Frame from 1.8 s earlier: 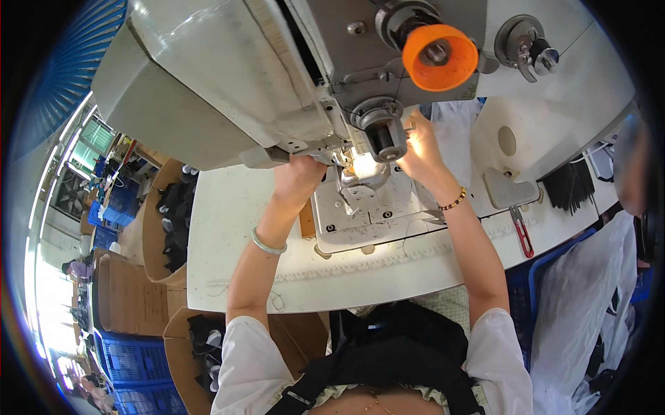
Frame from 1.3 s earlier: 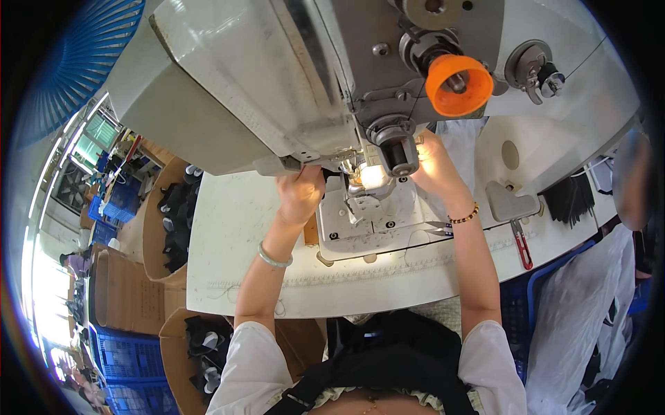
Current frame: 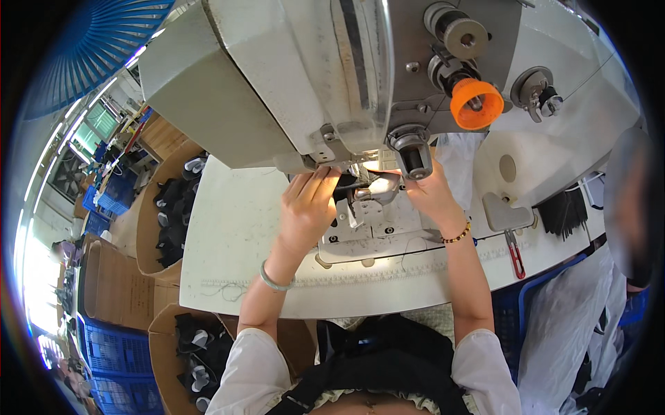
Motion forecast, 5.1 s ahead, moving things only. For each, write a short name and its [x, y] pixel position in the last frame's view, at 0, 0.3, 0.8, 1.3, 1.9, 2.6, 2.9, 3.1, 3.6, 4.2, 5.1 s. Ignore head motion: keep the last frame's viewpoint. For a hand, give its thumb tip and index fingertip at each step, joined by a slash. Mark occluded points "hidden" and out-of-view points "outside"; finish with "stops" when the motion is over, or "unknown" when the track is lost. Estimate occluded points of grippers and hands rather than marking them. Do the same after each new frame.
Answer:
black fabric shoe upper: [348, 184] [347, 187] [350, 204] [362, 205] [367, 207] [370, 208] [366, 206] [368, 207] [363, 214] [365, 200] [356, 199]
left hand: [319, 188]/[334, 170] [317, 192]/[329, 175] [326, 200]/[339, 188] [335, 203]/[345, 186] [338, 216]/[347, 195] [334, 216]/[352, 196] [336, 217]/[347, 195] [335, 220]/[348, 196] [339, 214]/[348, 195] [335, 206]/[345, 192] [325, 200]/[344, 189]
right hand: [403, 179]/[386, 168] [404, 183]/[384, 174] [410, 196]/[393, 185] [416, 204]/[390, 191] [416, 211]/[408, 206] [415, 209]/[408, 207] [416, 214]/[412, 211] [413, 218]/[409, 213] [413, 211]/[404, 205] [413, 204]/[408, 201] [408, 211]/[390, 189]

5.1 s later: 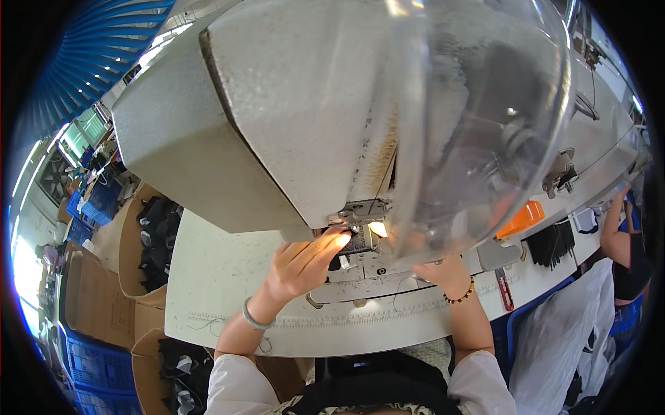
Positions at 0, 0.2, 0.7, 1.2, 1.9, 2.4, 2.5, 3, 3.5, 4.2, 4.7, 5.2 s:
black fabric shoe upper: [351, 245] [340, 249] [336, 244] [335, 243] [329, 247] [391, 213] [389, 209] [365, 216] [335, 225] [357, 243] [357, 248] [359, 254]
left hand: [319, 244]/[340, 236] [320, 238]/[338, 231] [320, 229]/[328, 225] [319, 229]/[336, 219] [313, 227]/[319, 224] [318, 198]/[313, 184] [315, 198]/[314, 184] [317, 200]/[315, 184] [317, 215]/[325, 210] [326, 241]/[343, 225] [321, 246]/[341, 231] [324, 254]/[344, 239]
right hand: [403, 255]/[387, 235] [410, 246]/[391, 229] [401, 242]/[386, 221] [400, 237]/[393, 225] [396, 218]/[407, 195] [381, 178]/[377, 164] [379, 181]/[378, 179] [397, 197]/[393, 188] [400, 215]/[397, 207] [408, 230]/[404, 224] [408, 239]/[408, 233] [409, 249]/[406, 241]

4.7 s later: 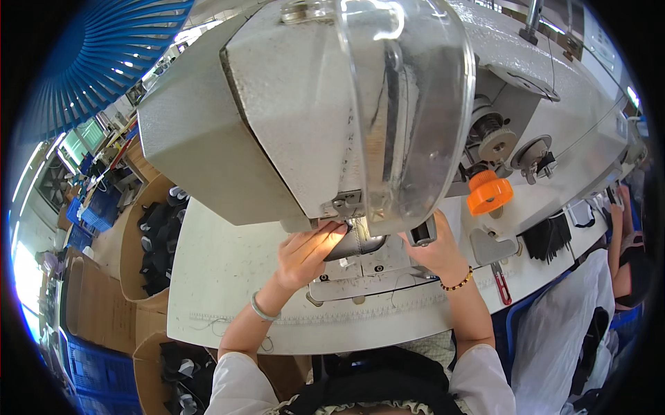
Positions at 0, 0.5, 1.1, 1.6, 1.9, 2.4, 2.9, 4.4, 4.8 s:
left hand: [320, 244]/[338, 228] [322, 251]/[341, 235] [323, 248]/[344, 236] [323, 253]/[345, 239] [324, 252]/[345, 241] [323, 249]/[343, 239] [324, 251]/[343, 238] [336, 247]/[342, 242] [334, 246]/[342, 244]
right hand: [402, 234]/[402, 228] [404, 244]/[400, 236] [403, 240]/[403, 236] [409, 244]/[404, 236] [406, 243]/[399, 237] [407, 238]/[407, 234] [407, 242]/[402, 234] [400, 234]/[391, 225] [400, 238]/[388, 224]

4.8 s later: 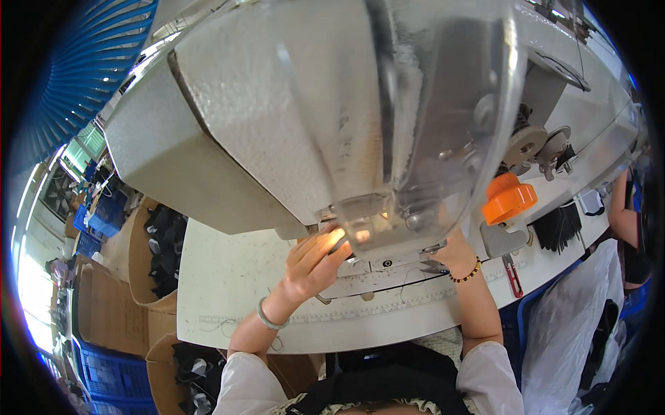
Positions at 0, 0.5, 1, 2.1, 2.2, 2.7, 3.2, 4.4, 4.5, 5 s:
black fabric shoe upper: [351, 247] [344, 229] [341, 228] [330, 218] [332, 219] [312, 209] [299, 358] [340, 343] [340, 343] [332, 345]
blue-handled thread snips: [439, 269] [439, 269] [439, 269] [439, 269] [439, 269] [439, 269] [446, 267] [406, 284] [412, 289] [370, 332]
left hand: [339, 244]/[348, 241] [334, 237]/[345, 233] [336, 235]/[346, 230] [326, 220]/[328, 221] [327, 217]/[327, 218] [268, 190]/[265, 182] [270, 295]/[252, 296] [346, 281]/[330, 295] [347, 279]/[334, 291] [309, 323]/[293, 312]
right hand: [408, 233]/[395, 219] [410, 232]/[401, 222] [409, 231]/[403, 224] [401, 216]/[396, 207] [400, 213]/[392, 203] [415, 209]/[410, 191] [454, 273]/[451, 261] [396, 291]/[401, 271] [386, 299]/[393, 282] [351, 340]/[357, 311]

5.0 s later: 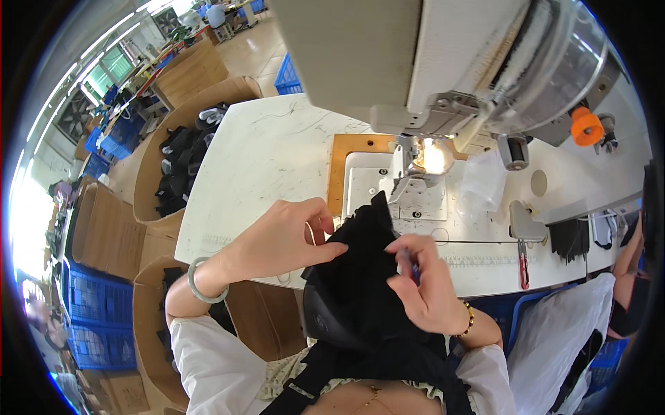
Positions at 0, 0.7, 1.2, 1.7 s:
blue-handled thread snips: [408, 266] [361, 221] [370, 217] [362, 218]
left hand: [338, 250]/[322, 235] [332, 227]/[326, 225] [332, 229]/[327, 225] [335, 224]/[327, 225]
right hand: [381, 275]/[394, 245] [355, 237]/[362, 209] [360, 226]/[369, 206] [358, 230]/[363, 208]

